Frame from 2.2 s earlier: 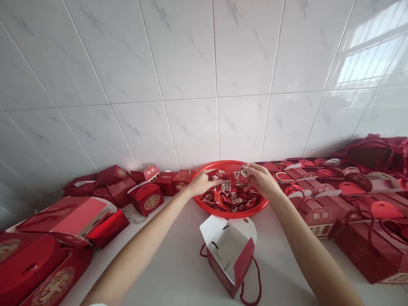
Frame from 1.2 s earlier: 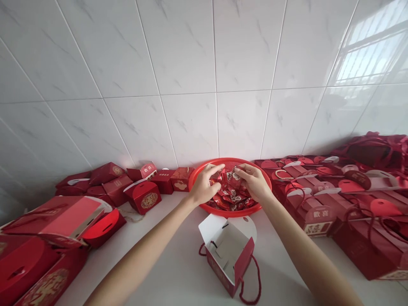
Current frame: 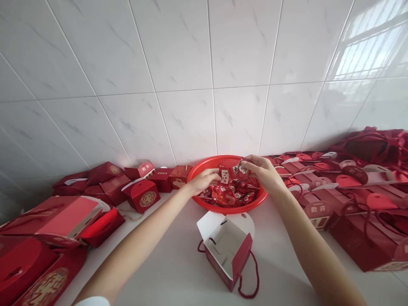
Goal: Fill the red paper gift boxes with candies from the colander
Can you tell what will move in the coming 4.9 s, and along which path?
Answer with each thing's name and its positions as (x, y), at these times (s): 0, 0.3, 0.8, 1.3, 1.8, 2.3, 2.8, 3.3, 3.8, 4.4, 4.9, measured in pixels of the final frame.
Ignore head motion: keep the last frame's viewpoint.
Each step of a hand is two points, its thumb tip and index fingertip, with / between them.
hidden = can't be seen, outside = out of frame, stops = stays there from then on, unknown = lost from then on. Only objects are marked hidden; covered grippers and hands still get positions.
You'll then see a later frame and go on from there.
handful of red wrapped candies: (241, 171) (239, 172) (231, 220) (222, 251) stops
red wrapped candy: hidden hidden hidden hidden hidden hidden hidden (210, 192) (213, 192) (222, 192) (232, 249)
left hand: (223, 180)/(229, 178) (228, 180)/(234, 170) (212, 191)/(223, 183) (215, 198)/(223, 198) (236, 205)/(243, 182) (235, 199)/(243, 183) (236, 176)/(224, 183) (208, 200)/(215, 193) (220, 203)/(217, 203) (227, 201)/(225, 191) (210, 241)/(208, 229)
right hand: (240, 160)/(243, 164) (236, 163)/(239, 166) (225, 202)/(220, 204) (244, 182)/(239, 183) (253, 172)/(250, 174) (256, 170)/(253, 173) (258, 170)/(254, 172) (251, 174)/(248, 176) (247, 179)/(244, 180) (227, 191)/(226, 195) (233, 225)/(226, 221)

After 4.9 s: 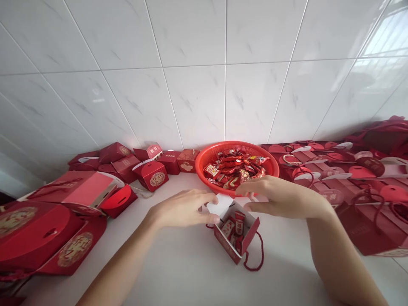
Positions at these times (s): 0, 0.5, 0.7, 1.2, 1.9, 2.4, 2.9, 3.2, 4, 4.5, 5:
red paper gift box with cord handles: (237, 232) (233, 236) (236, 239) (236, 241) (239, 238) (235, 244) (243, 262) (331, 251) (334, 227) (343, 229) (343, 229)
red paper gift box with cord handles: hidden hidden hidden hidden hidden (121, 263) (121, 263) (121, 263) (121, 263) (170, 239) (193, 237)
right hand: (244, 205)/(235, 202) (255, 230)/(251, 219) (250, 226)/(250, 201) (253, 238)/(247, 221) (266, 241)/(269, 245) (250, 223)/(249, 210) (263, 228)/(257, 225) (366, 220)/(365, 217) (318, 214)/(332, 203) (229, 233)/(226, 209) (207, 248)/(211, 219)

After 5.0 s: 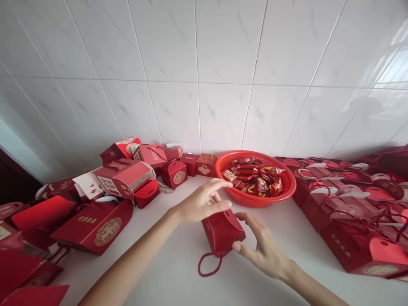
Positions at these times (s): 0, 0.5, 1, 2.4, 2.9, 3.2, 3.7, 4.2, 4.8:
red paper gift box with cord handles: (223, 229) (242, 242) (240, 227) (244, 231) (245, 227) stops
handful of red and gold wrapped candies: hidden hidden hidden hidden hidden (268, 175) (268, 164) (269, 162) (272, 162)
left hand: (231, 205)/(233, 188) (230, 244)/(265, 219) (223, 230)/(222, 229) unknown
right hand: (232, 243)/(233, 219) (256, 223)/(251, 209) (262, 217)/(261, 217) (262, 246)/(256, 206) (282, 189)/(273, 182) (267, 182)/(268, 180) (269, 164)/(276, 167) (269, 168)/(270, 162) (272, 161)/(275, 161)

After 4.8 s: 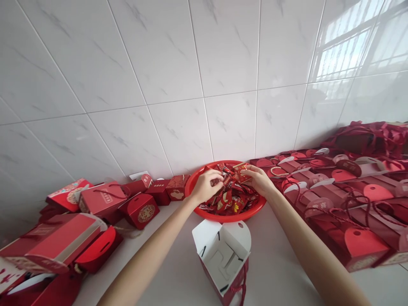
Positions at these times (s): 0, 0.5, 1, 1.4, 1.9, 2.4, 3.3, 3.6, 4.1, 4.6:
left hand: (221, 184)/(224, 182) (225, 191)/(225, 184) (225, 194)/(232, 200) (239, 213)/(243, 203) (233, 189)/(236, 183) (229, 181)/(226, 179) (231, 181)/(230, 174) (228, 182)/(228, 174) (210, 192)/(221, 192) (227, 201)/(227, 196)

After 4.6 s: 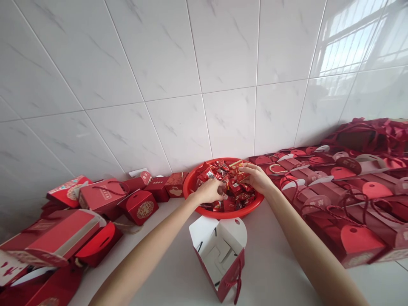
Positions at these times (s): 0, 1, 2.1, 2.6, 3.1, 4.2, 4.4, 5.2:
handful of red and gold wrapped candies: (238, 169) (249, 166) (243, 167) (243, 168) (242, 168) (242, 168) (242, 169) (229, 180)
left hand: (225, 198)/(224, 193) (225, 176)/(233, 175) (231, 179)/(236, 176) (215, 189)/(225, 193) (227, 193)/(233, 185) (231, 192)/(240, 182) (229, 192)/(242, 177) (212, 218)/(215, 205)
right hand: (237, 168)/(240, 169) (248, 160)/(250, 163) (246, 160)/(249, 162) (247, 160)/(250, 163) (246, 161)/(249, 163) (247, 161)/(249, 163) (246, 161)/(249, 163) (232, 174)/(232, 171)

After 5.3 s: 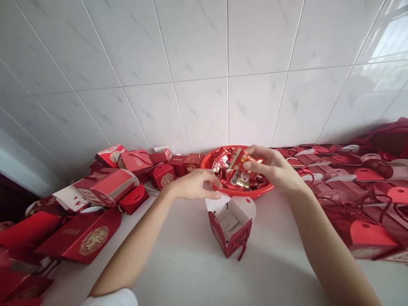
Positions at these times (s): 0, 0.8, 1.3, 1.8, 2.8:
red paper gift box with cord handles: (231, 224) (230, 232) (231, 233) (232, 233) (232, 229)
handful of red and gold wrapped candies: (243, 168) (228, 237) hidden hidden hidden
left hand: (221, 198)/(222, 191) (207, 229)/(216, 207) (213, 246)/(224, 234) (227, 237)/(243, 210) (232, 214)/(240, 193)
right hand: (244, 165)/(242, 162) (237, 208)/(230, 199) (243, 220)/(230, 196) (239, 228)/(234, 223) (242, 214)/(239, 212)

